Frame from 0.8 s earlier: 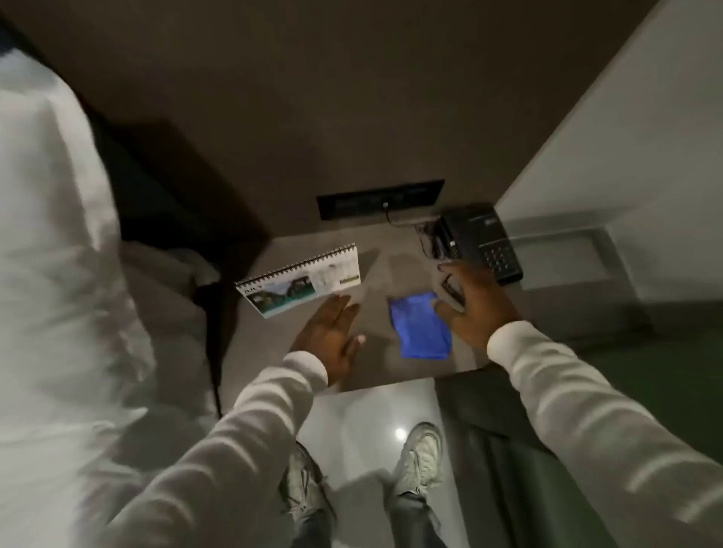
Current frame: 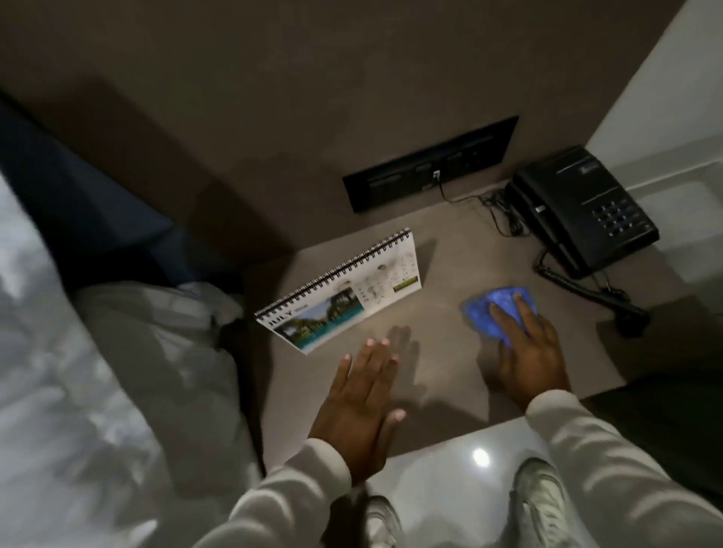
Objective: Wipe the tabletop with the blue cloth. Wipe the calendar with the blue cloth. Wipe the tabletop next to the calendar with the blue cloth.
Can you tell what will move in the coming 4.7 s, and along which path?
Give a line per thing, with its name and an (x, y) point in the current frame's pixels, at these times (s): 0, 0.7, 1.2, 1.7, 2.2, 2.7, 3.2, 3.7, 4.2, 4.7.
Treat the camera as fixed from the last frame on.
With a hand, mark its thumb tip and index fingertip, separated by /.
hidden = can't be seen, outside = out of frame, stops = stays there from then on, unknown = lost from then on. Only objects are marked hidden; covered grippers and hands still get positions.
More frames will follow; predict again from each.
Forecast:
blue cloth: (498, 313) (381, 321) (344, 312) (340, 315) (336, 311) (333, 319) (375, 308) (384, 300) (297, 359) (435, 362)
left hand: (399, 410)/(394, 357) (318, 336)/(337, 259) (317, 348)/(340, 260) (317, 347)/(341, 261) (317, 347)/(340, 262) (315, 350)/(341, 263) (315, 348)/(341, 265) (315, 347)/(341, 265) (318, 346)/(343, 267) (323, 321)/(321, 249)
right hand: (510, 340)/(499, 311) (376, 328)/(388, 303) (315, 321)/(333, 296) (316, 327)/(333, 304) (316, 325)/(323, 298) (314, 343)/(316, 309) (361, 315)/(387, 286) (374, 305)/(398, 275) (282, 370)/(296, 335) (445, 362)/(413, 341)

